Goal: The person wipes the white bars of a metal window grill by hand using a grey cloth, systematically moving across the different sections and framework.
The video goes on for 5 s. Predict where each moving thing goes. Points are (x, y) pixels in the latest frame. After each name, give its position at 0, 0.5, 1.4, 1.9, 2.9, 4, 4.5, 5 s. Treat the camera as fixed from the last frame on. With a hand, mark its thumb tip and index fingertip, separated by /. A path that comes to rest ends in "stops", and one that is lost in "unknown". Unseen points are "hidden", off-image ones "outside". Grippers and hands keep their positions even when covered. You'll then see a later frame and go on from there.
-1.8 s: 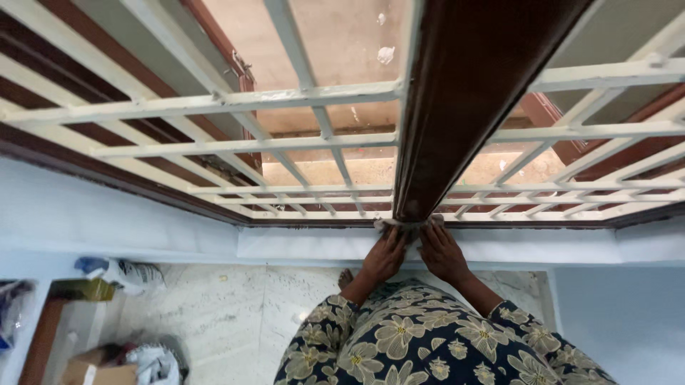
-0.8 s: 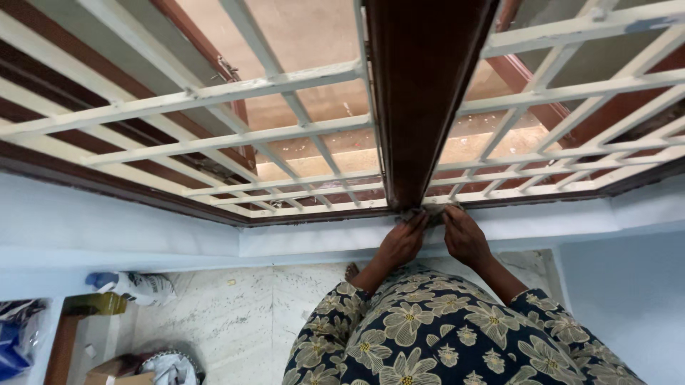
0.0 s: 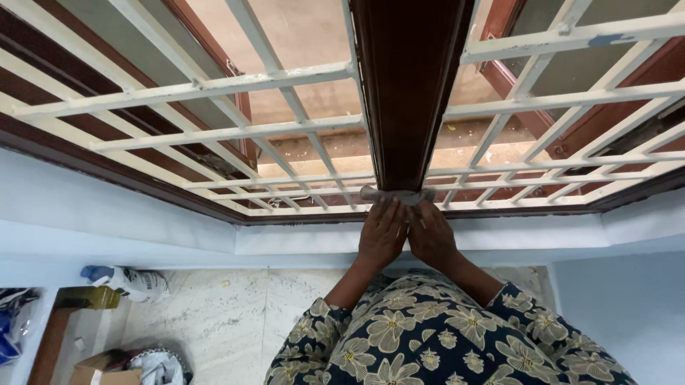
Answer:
grey cloth: (399, 197) (393, 195) (395, 207) (416, 219) (483, 188) (444, 186) (484, 177) (668, 167)
left hand: (405, 229)/(403, 207) (407, 224)/(403, 202) (404, 232)/(401, 215) (416, 249)/(427, 225) (480, 226)/(494, 197) (411, 183)/(414, 172) (421, 184)/(417, 170) (424, 183)/(422, 170)
right hand: (410, 228)/(408, 210) (411, 221)/(410, 205) (410, 232)/(403, 216) (439, 243)/(437, 224) (509, 205)/(505, 189) (451, 194)/(449, 186) (488, 179)/(491, 177) (650, 167)/outside

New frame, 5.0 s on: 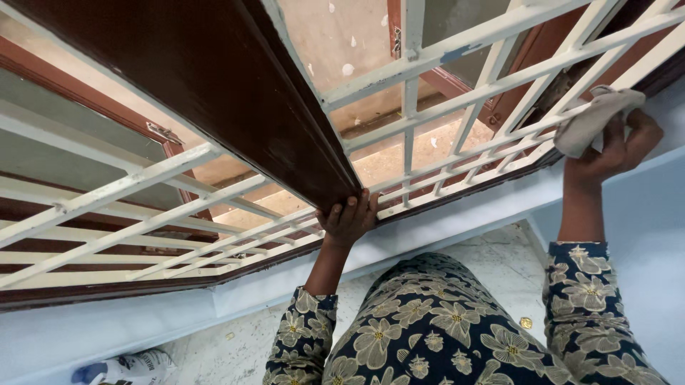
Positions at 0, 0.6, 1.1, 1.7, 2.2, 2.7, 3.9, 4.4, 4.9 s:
grey cloth: (594, 118) (412, 180) (594, 115) (378, 194) (351, 135) outside (667, 33) (431, 117) (543, 77)
left hand: (377, 194)/(367, 187) (376, 192)/(367, 185) (375, 191)/(367, 184) (370, 200)/(367, 184) (369, 193)/(357, 189) (390, 121)/(390, 91) (380, 134)/(334, 111) (370, 153)/(326, 132) (366, 156)/(325, 136)
right hand: (578, 121)/(614, 99) (417, 183)/(419, 173) (571, 115)/(603, 95) (385, 199)/(385, 197) (361, 142)/(349, 129) (665, 10)/outside (640, 14)/outside (430, 126)/(441, 122) (562, 74)/(585, 55)

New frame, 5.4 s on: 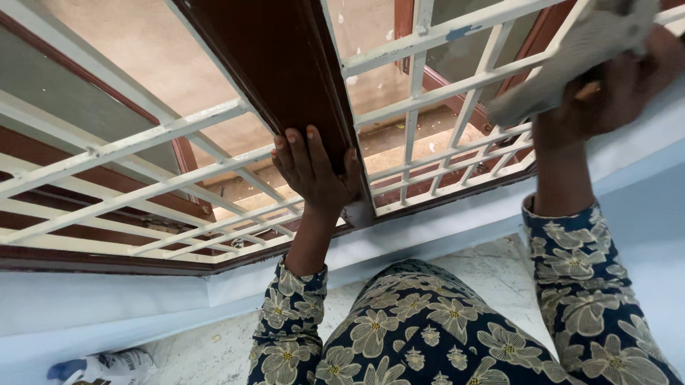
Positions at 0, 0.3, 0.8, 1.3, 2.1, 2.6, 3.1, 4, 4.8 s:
grey cloth: (578, 56) (342, 64) hidden hidden (518, 74) (542, 110) (382, 177) (520, 146) (548, 139)
left hand: (349, 150)/(308, 130) (356, 145)/(306, 130) (359, 147)/(311, 132) (351, 148)/(301, 135) (348, 149)/(298, 136) (356, 173)/(322, 162) (362, 187)/(340, 176) (371, 187)/(351, 176) (368, 192)/(346, 181)
right hand: (526, 54)/(562, 41) (365, 82)/(358, 58) unknown

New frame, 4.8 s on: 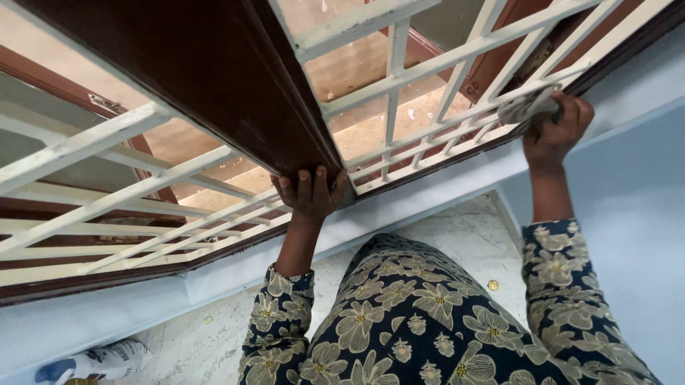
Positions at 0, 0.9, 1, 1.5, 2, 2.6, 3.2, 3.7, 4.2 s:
grey cloth: (528, 105) (462, 137) (513, 114) (399, 164) (357, 169) (354, 184) (213, 230) (141, 262) (234, 258)
left hand: (346, 172)/(321, 164) (338, 170)/(312, 163) (337, 169)/(310, 162) (335, 170)/(312, 161) (335, 200)/(309, 174) (328, 201)/(334, 187) (210, 245)/(209, 237) (143, 283)/(131, 269) (232, 267)/(219, 245)
right hand: (520, 114)/(524, 110) (466, 135)/(470, 134) (516, 112)/(520, 107) (408, 168)/(409, 163) (359, 190)/(363, 169) (371, 189)/(370, 197) (240, 238)/(226, 234) (167, 271)/(151, 264) (248, 236)/(224, 234)

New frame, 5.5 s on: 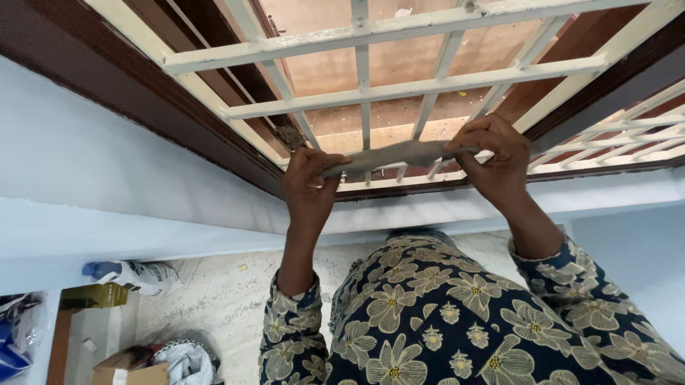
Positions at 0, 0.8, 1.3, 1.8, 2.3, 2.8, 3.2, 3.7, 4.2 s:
grey cloth: (396, 156) (393, 157) (442, 154) (444, 149) (360, 157) (347, 160) (430, 150) (481, 152) (356, 169)
left hand: (338, 172)/(344, 159) (353, 163)/(344, 147) (400, 158)/(402, 153) (397, 161)/(405, 157) (314, 170)/(322, 162) (320, 170)/(321, 163) (392, 161)/(399, 154) (454, 165)/(465, 152) (331, 180)/(337, 169)
right hand: (451, 151)/(447, 145) (442, 155)/(445, 133) (493, 142)/(488, 139) (487, 149)/(489, 147) (408, 160)/(396, 154) (393, 171)/(378, 156) (476, 152)/(468, 144) (499, 155)/(497, 150) (389, 176)/(380, 167)

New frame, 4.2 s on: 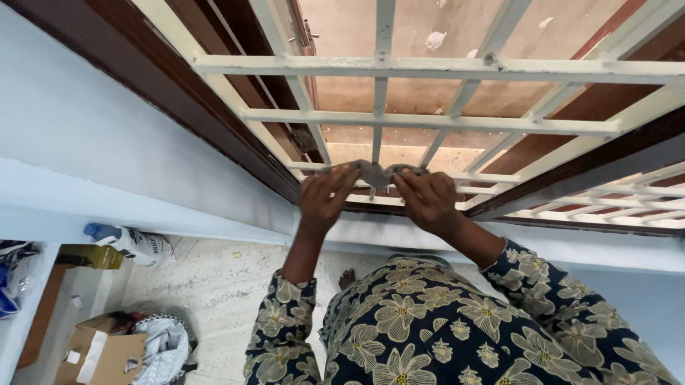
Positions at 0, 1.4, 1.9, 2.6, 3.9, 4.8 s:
grey cloth: (376, 174) (403, 176) (395, 176) (446, 170) (351, 175) (331, 175)
left hand: (350, 181)/(357, 171) (377, 187)/(384, 178) (380, 185)/(385, 176) (415, 180)/(433, 171) (325, 180)/(330, 170) (314, 181)/(318, 170)
right hand: (406, 187)/(399, 176) (430, 190)/(423, 176) (413, 189)/(400, 170) (471, 183)/(462, 165) (380, 193)/(371, 182) (360, 191)/(344, 173)

